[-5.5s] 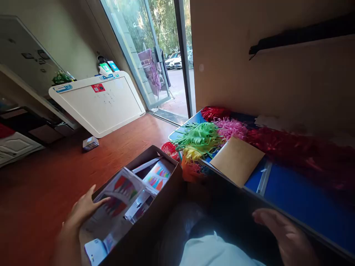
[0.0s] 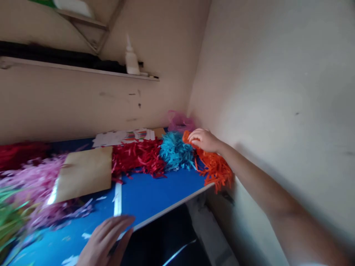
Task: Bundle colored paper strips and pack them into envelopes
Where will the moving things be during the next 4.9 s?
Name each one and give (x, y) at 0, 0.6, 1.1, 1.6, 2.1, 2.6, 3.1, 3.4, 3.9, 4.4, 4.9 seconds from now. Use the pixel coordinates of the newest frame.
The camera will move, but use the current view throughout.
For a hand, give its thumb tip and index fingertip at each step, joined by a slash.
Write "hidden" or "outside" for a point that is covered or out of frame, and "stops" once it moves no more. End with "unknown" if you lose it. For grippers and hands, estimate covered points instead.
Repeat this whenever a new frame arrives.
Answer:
orange fringed paper tassel: (190, 139) (152, 193) (133, 200) (137, 214) (140, 208) (141, 207) (141, 208) (141, 207) (143, 201) stops
left hand: (133, 232)/(138, 218) (141, 193)/(142, 195) (104, 205)/(109, 200) (134, 227)/(141, 214) (127, 210)/(127, 215) (129, 206)/(127, 211) (130, 205)/(126, 216) (130, 205)/(126, 212) (137, 213)/(138, 206) (127, 205)/(128, 207) (129, 203)/(126, 210)
right hand: (192, 140)/(189, 142) (151, 207)/(152, 186) (150, 203)/(142, 205) (155, 213)/(146, 216) (152, 198)/(156, 204) (154, 196)/(157, 202) (155, 197)/(158, 201) (153, 198)/(157, 201) (154, 201)/(149, 203) (154, 190)/(158, 194) (155, 190)/(160, 193)

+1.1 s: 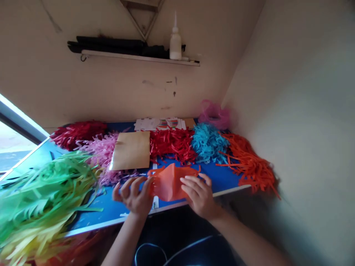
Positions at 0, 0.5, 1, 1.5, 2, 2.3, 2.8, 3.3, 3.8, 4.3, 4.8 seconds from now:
orange fringed paper tassel: (172, 183) (173, 196) (174, 191) (174, 190) (174, 191) (174, 190) (176, 185) (175, 182) stops
left hand: (148, 181)/(152, 178) (170, 206)/(176, 197) (164, 190)/(163, 194) (164, 187)/(162, 190) (165, 186)/(161, 194) (165, 186)/(161, 190) (171, 195)/(172, 189) (164, 185)/(164, 187) (164, 184)/(162, 189) (166, 182)/(170, 184) (164, 185)/(166, 186)
right hand: (187, 189)/(180, 189) (188, 200)/(180, 200) (184, 185)/(188, 191) (186, 184)/(189, 190) (186, 185)/(190, 189) (185, 185)/(188, 188) (187, 188)/(183, 188) (186, 178)/(189, 182) (186, 178)/(192, 182) (183, 179)/(183, 184) (185, 179)/(187, 183)

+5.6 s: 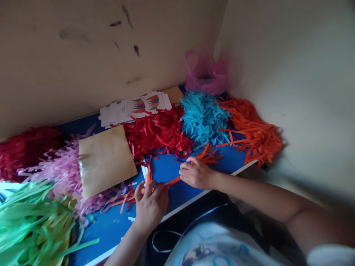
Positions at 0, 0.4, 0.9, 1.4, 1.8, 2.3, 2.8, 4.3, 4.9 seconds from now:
orange fringed paper tassel: (173, 182) (174, 183) (176, 181) (174, 178) (194, 220) (194, 222) hidden (171, 223) (178, 222)
left hand: (164, 191)/(169, 187) (163, 189)/(166, 188) (164, 186)/(170, 181) (171, 182)/(174, 183) (178, 217)/(184, 216) (186, 211)/(192, 205) unknown
right hand: (182, 176)/(184, 179) (180, 177)/(184, 179) (183, 174)/(183, 173) (177, 178)/(180, 180) (186, 224)/(186, 216) (187, 206)/(187, 203) (208, 147)/(204, 147) (180, 204)/(181, 202) (205, 186)/(199, 185)

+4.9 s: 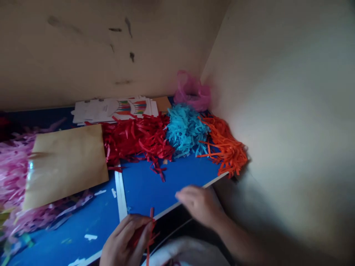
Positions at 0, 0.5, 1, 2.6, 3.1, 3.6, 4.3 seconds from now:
orange fringed paper tassel: (148, 233) (148, 237) (146, 244) (143, 221) (132, 242) (135, 236) (147, 248)
thin white ribbon: (176, 232) (176, 232) (176, 232) hidden (155, 248) (157, 243) (161, 242)
left hand: (150, 226)/(151, 225) (152, 224)/(154, 224) (150, 215)/(152, 220) (158, 263)/(161, 247) unknown
right hand: (181, 194)/(175, 193) (189, 160)/(184, 162) (157, 211)/(158, 212) (157, 214)/(155, 218) (157, 220)/(155, 225) (159, 214)/(158, 212) (162, 215)/(161, 215)

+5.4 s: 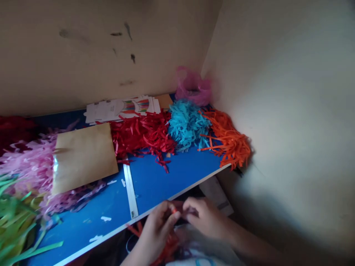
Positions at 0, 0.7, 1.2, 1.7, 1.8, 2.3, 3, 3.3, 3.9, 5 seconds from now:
orange fringed paper tassel: (168, 242) (172, 227) (166, 229) (160, 232) (158, 233) (159, 224) (158, 226) (158, 214) (168, 224) (141, 257)
thin white ribbon: hidden (215, 172) (232, 180) (202, 182) (186, 191) (165, 194) (166, 194) (162, 197) (196, 177) (201, 171)
right hand: (188, 214)/(187, 213) (252, 149)/(245, 147) (304, 138)/(310, 140) (211, 159)/(214, 162) (188, 173)/(189, 177) (169, 189)/(169, 193) (162, 200)/(163, 195) (170, 193)/(169, 197) (192, 136)/(192, 137) (209, 137)/(201, 134)

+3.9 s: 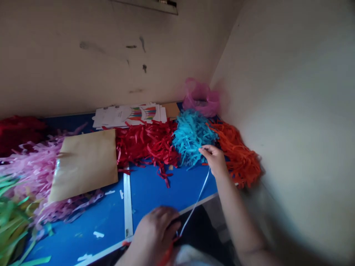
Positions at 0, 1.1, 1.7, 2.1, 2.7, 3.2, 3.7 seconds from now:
orange fringed paper tassel: (165, 255) outside stops
blue fringed paper tassel: hidden (169, 121) outside outside (147, 261) stops
thin white ribbon: (200, 196) (206, 191) (160, 208) (156, 212) (156, 213) (158, 213) (196, 219)
left hand: (180, 222)/(186, 216) (149, 118)/(147, 114) (158, 222)/(158, 221) (153, 226)/(154, 230) (155, 223)/(154, 222) (155, 220)/(154, 221) (151, 220)/(151, 222)
right hand: (197, 149)/(198, 150) (217, 153)/(208, 149) (159, 218)/(161, 221) (156, 220)/(162, 227) (159, 218)/(159, 227) (159, 217)/(157, 221) (166, 208)/(163, 216)

